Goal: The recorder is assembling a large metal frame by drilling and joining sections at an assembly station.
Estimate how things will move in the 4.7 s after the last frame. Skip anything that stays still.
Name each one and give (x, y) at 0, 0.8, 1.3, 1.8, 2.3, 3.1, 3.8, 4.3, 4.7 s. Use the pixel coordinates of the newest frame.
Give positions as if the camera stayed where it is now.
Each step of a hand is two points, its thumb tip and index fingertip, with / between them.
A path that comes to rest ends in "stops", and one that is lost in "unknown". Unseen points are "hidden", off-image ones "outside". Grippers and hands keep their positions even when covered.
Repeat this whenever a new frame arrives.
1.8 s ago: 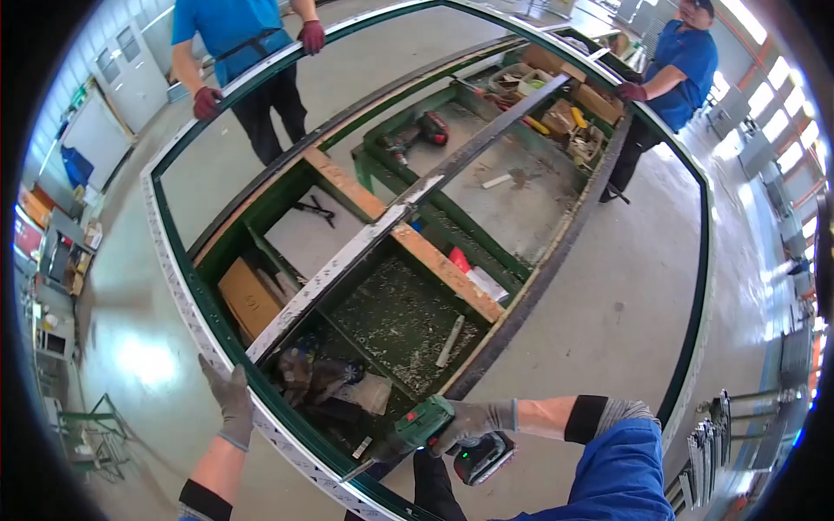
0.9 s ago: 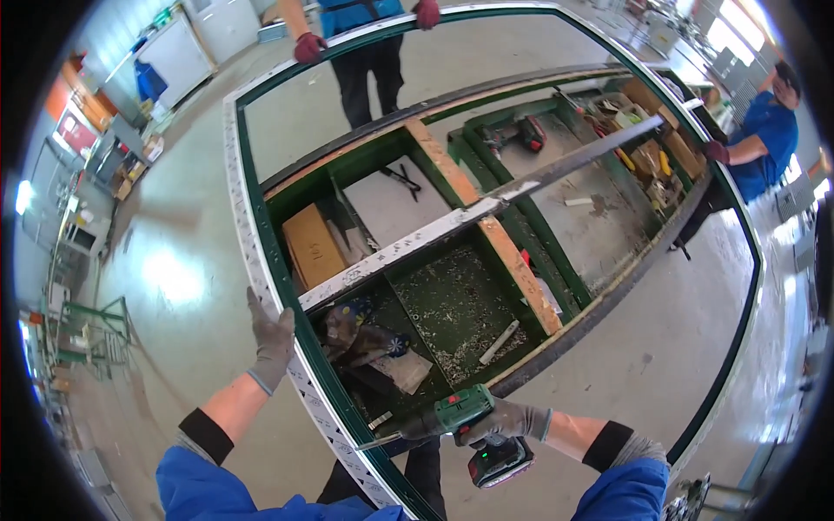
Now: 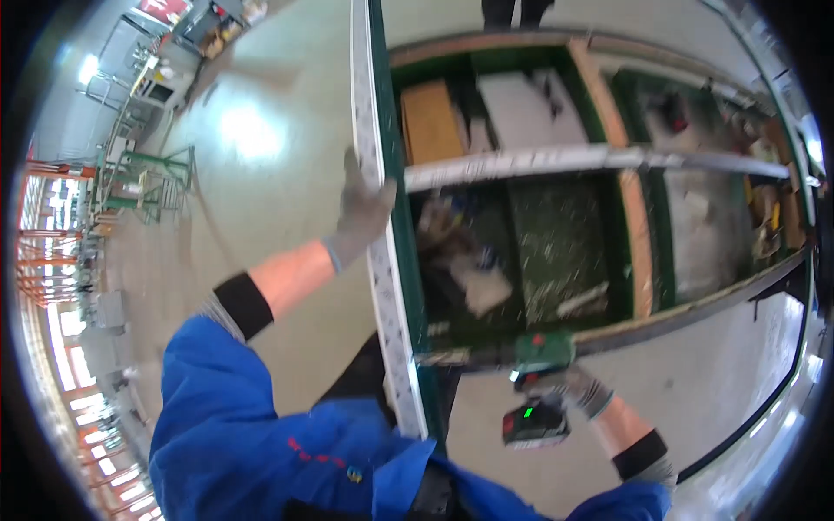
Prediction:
green cordless drill: (541, 358) (529, 364) (527, 361) (528, 360) (527, 360) (603, 439) outside outside outside
large green and white metal frame: (395, 260) (390, 296) (387, 293) (387, 292) (388, 292) (390, 291) (426, 393) (428, 422) (435, 424)
left hand: (386, 185)/(345, 147) (391, 176)/(360, 142) (387, 180)/(352, 144) (387, 181)/(352, 144) (389, 180)/(354, 142) (405, 173)/(362, 137) (396, 334)/(371, 281) (421, 489)/(432, 475) (435, 464)/(442, 440)
right hand: (528, 394)/(520, 378) (520, 397)/(512, 379) (520, 399)/(511, 384) (518, 397)/(513, 385) (520, 397)/(509, 381) (588, 467)/(585, 429) outside outside outside

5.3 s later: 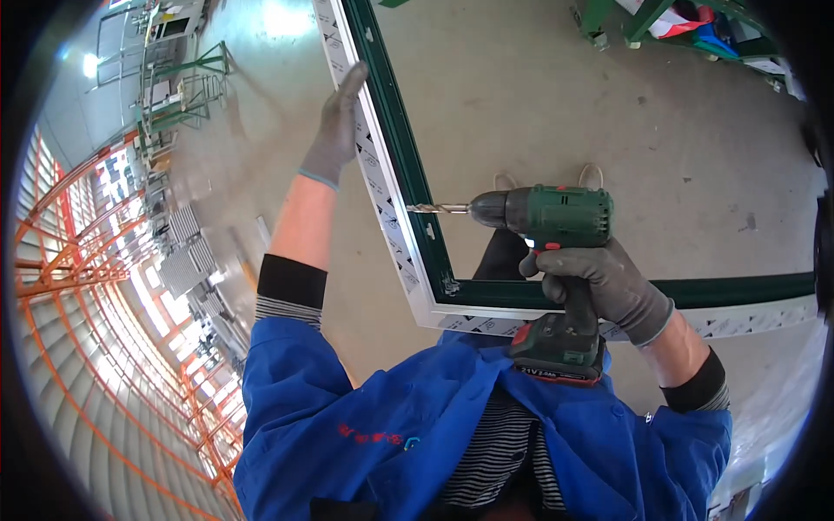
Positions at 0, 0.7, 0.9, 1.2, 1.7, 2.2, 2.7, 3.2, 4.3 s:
green cordless drill: (560, 224) (543, 230) (541, 233) (536, 235) (538, 236) (539, 236) (539, 237) (542, 226) (544, 219)
right hand: (546, 258)/(532, 246) (526, 268)/(516, 253) (525, 271)/(514, 251) (519, 276)/(510, 256) (523, 278)/(513, 258) (524, 278)/(513, 260) (523, 280)/(510, 258) (529, 265)/(515, 247) (531, 263)/(521, 252)

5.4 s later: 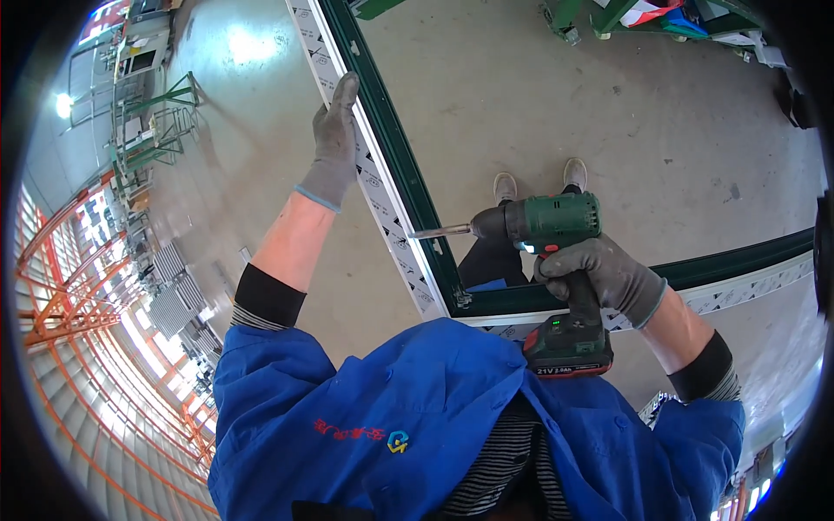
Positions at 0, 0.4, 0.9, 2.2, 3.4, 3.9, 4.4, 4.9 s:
green cordless drill: (553, 225) (551, 224) (551, 226) (540, 223) (540, 222) (550, 223) (669, 329) (715, 322)
large green and white metal frame: (384, 169) (385, 167) (384, 170) (382, 167) (383, 166) (388, 168) (361, 103) (353, 90)
left hand: (352, 78)/(358, 84) (354, 76)/(360, 84) (350, 77)/(358, 83) (350, 80)/(359, 85) (352, 78)/(358, 84) (353, 79)/(362, 82) (382, 108)/(355, 92) (417, 239)/(374, 224)
right hand: (546, 264)/(538, 264) (546, 263)/(536, 259) (539, 270)/(531, 263) (535, 265)/(521, 255) (534, 263)/(527, 267) (556, 267)/(538, 259) (655, 371)/(651, 325) (697, 349)/(701, 312)

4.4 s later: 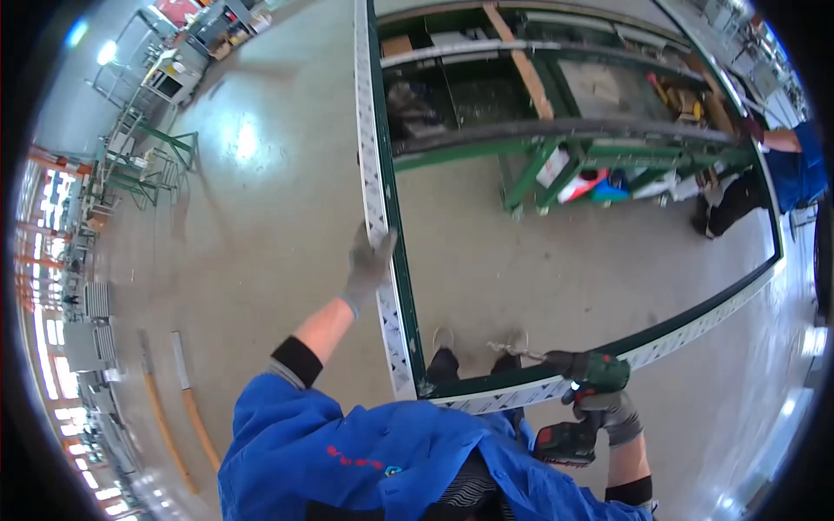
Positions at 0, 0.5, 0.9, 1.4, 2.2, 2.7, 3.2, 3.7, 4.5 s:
green cordless drill: (589, 375) (628, 375) (646, 344) (640, 332) (637, 336) (636, 335) (631, 334) stops
large green and white metal frame: (383, 228) (385, 217) (379, 204) stops
left hand: (398, 235)/(379, 219) (396, 337)/(364, 319) (388, 325)/(366, 324) (400, 321)/(380, 325) (404, 321)/(382, 320) (404, 321)/(381, 318) (405, 322)/(382, 319) (403, 321)/(379, 318) (401, 318)/(382, 307)
right hand: (586, 405)/(575, 378) (618, 397)/(614, 371) (636, 364)/(634, 347) (633, 354)/(628, 326) (631, 360)/(623, 331) (629, 360)/(623, 329) (627, 358)/(620, 327) (627, 357)/(622, 330) (626, 353)/(622, 341)

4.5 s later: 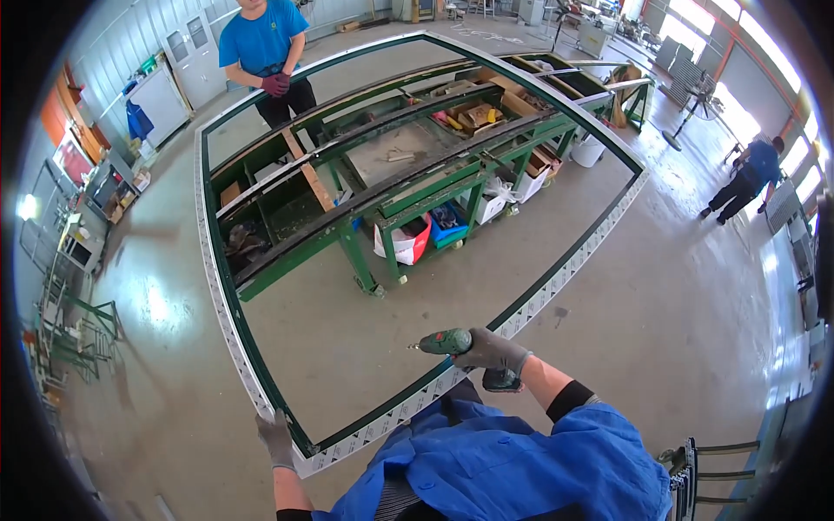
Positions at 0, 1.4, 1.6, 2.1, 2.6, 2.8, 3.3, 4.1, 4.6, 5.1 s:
green cordless drill: (452, 344) (364, 349) (360, 350) (362, 350) (355, 345) (357, 348) (363, 352) stops
large green and white metal frame: (235, 332) (355, 445) (353, 446) (352, 445) (351, 446) (346, 443) (324, 429) (326, 430) (318, 427) (330, 435)
left hand: (280, 411)/(266, 408) (280, 412)/(273, 418) (278, 414)/(274, 419) (283, 429)/(276, 418) (268, 415)/(274, 419) (268, 417)/(275, 421) (265, 413)/(276, 420) (264, 415)/(275, 417) (260, 425)/(271, 414) (266, 410)/(275, 415)
right hand: (458, 362)/(455, 355) (379, 345)/(364, 354) (375, 346)/(362, 356) (378, 344)/(363, 357) (371, 344)/(359, 356) (372, 342)/(357, 353) (374, 348)/(360, 363) (385, 338)/(365, 352) (382, 342)/(360, 357) (381, 343)/(354, 358)

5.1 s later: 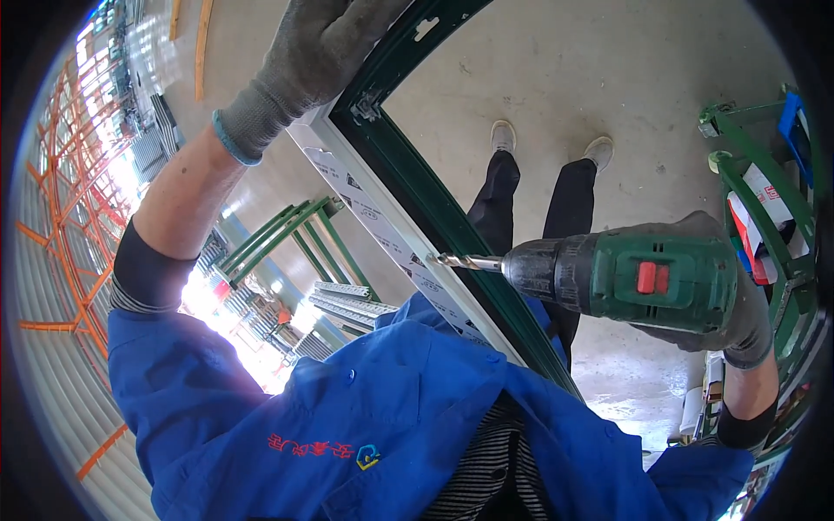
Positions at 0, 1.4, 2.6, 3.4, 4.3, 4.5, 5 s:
green cordless drill: (635, 277) (631, 233) (625, 220) (610, 210) stops
right hand: (635, 324)/(631, 257) (639, 289)/(641, 215) (638, 277)/(626, 183) (622, 261)/(603, 204) stops

